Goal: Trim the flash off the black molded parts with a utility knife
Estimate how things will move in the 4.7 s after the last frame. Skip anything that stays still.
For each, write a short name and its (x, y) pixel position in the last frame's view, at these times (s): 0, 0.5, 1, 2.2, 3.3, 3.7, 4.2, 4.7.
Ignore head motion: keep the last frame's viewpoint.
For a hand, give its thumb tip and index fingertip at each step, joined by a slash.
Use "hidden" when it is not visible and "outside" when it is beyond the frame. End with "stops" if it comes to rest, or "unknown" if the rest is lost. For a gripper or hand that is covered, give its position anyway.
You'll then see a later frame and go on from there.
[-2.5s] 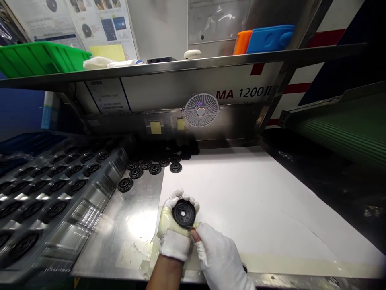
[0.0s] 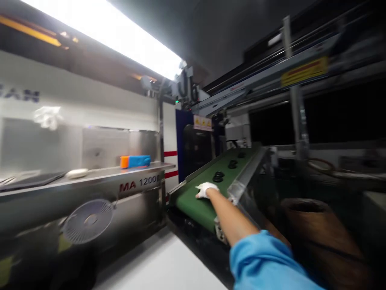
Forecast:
right hand: (199, 190)/(201, 187) (150, 254)/(152, 251) unknown

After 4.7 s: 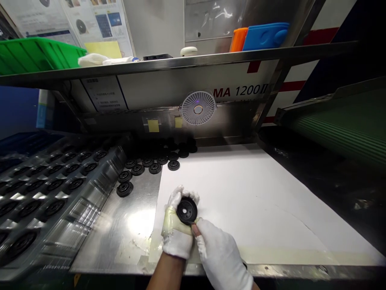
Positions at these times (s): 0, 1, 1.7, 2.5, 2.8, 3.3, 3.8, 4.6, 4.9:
utility knife: (193, 224) (192, 227) (194, 227) (225, 214) (258, 216) (296, 204) (258, 228) (277, 226) (300, 227)
black molded disc: (186, 210) (184, 214) (185, 214) (187, 211) (209, 211) (222, 225) (216, 222) (186, 214) (189, 210)
left hand: (181, 194)/(180, 190) (181, 196)/(180, 193) (182, 198)/(182, 192) (183, 191)/(182, 190) (204, 188)/(205, 187) (216, 195)/(219, 196) (208, 196)/(211, 195) (181, 196)/(188, 191) (185, 201)/(199, 198)
right hand: (198, 228)/(196, 238) (197, 230)/(195, 241) (200, 230)/(198, 239) (225, 215)/(224, 227) (257, 231)/(255, 208) (274, 198)/(275, 202) (247, 219)/(247, 224) (274, 214)/(260, 208) (268, 213)/(260, 210)

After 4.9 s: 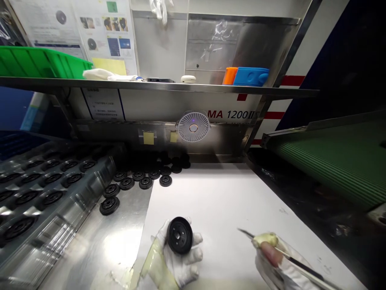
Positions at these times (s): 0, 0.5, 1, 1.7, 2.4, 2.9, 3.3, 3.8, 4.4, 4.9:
utility knife: (289, 259) (253, 257) (244, 261) (245, 265) (244, 265) (247, 267) (248, 268) (251, 269) (246, 267) (248, 269)
black molded disc: (180, 235) (185, 253) (193, 264) (192, 265) (193, 268) stops
left hand: (175, 224)/(190, 220) (179, 225)/(196, 239) (184, 232)/(203, 250) (183, 234)/(203, 272) (185, 238)/(204, 254) (188, 238)/(204, 254) (189, 240)/(207, 258) (184, 236)/(204, 253) (187, 236)/(205, 263) (185, 239)/(205, 273)
right hand: (259, 242)/(251, 239) (218, 248)/(217, 249) (208, 251)/(211, 269) (206, 255)/(212, 287) (207, 256)/outside (208, 255)/(216, 285) (212, 258)/(216, 286) (211, 257)/(215, 281) (206, 263)/(214, 289) (210, 256)/(214, 283)

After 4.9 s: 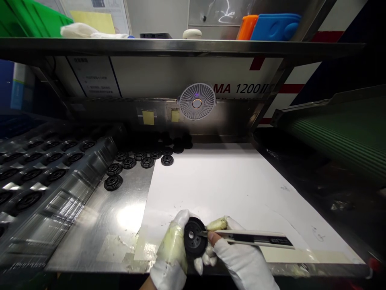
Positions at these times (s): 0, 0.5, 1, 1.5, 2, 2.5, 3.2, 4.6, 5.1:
utility knife: (249, 238) (250, 239) (250, 236) (254, 238) (254, 246) (252, 243) (265, 246) hidden hidden
black molded disc: (195, 237) (196, 237) (194, 233) (194, 231) (195, 235) (196, 237) (198, 248) hidden hidden
left hand: (186, 211)/(205, 240) (186, 210)/(206, 234) (185, 209)/(205, 230) (201, 229)/(191, 221) (203, 233)/(192, 225) (204, 232)/(195, 228) (204, 247)/(206, 231) (143, 178)/(149, 173) unknown
right hand: (211, 227)/(213, 248) (214, 226)/(214, 247) (215, 223)/(216, 244) (229, 221)/(219, 220) (214, 231)/(213, 234) (215, 237)/(217, 239) (235, 272)/(234, 262) unknown

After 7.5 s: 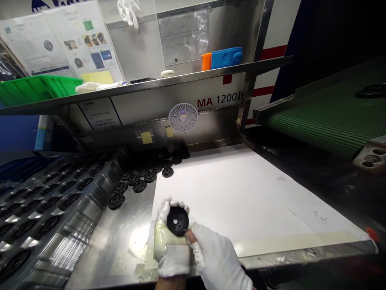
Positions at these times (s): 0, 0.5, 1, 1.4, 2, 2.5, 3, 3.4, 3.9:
utility knife: (188, 230) (189, 232) (188, 235) (192, 230) (190, 233) (192, 233) (193, 235) (187, 243) (186, 243)
black molded disc: (177, 221) (177, 227) stops
left hand: (172, 204)/(169, 199) (173, 206)/(171, 203) (171, 208)/(170, 205) (174, 208)/(174, 202) (173, 208)/(172, 204) (172, 207)/(173, 206) (173, 211)/(174, 206) (173, 212)/(174, 201) (171, 207)/(171, 207)
right hand: (190, 232)/(193, 244) (192, 235)/(193, 245) (192, 238)/(192, 248) (195, 235)/(193, 242) (194, 237)/(193, 244) (194, 238)/(194, 246) (196, 240)/(194, 247) (191, 244)/(191, 252) (190, 245)/(189, 255)

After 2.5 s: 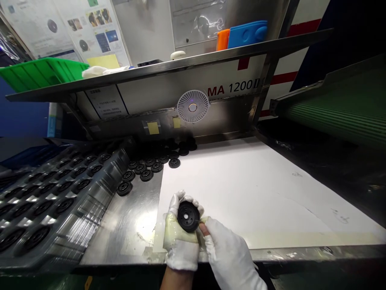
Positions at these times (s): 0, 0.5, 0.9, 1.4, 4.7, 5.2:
utility knife: (200, 222) (201, 224) (195, 231) (194, 231) hidden hidden
left hand: (181, 196)/(181, 195) (181, 200)/(183, 195) (181, 201)/(183, 191) (179, 196)/(179, 196) (156, 196)/(158, 188) (147, 181)/(149, 175)
right hand: (202, 227)/(202, 234) (204, 229)/(202, 235) (200, 233)/(199, 240) (198, 234)/(196, 243) unknown

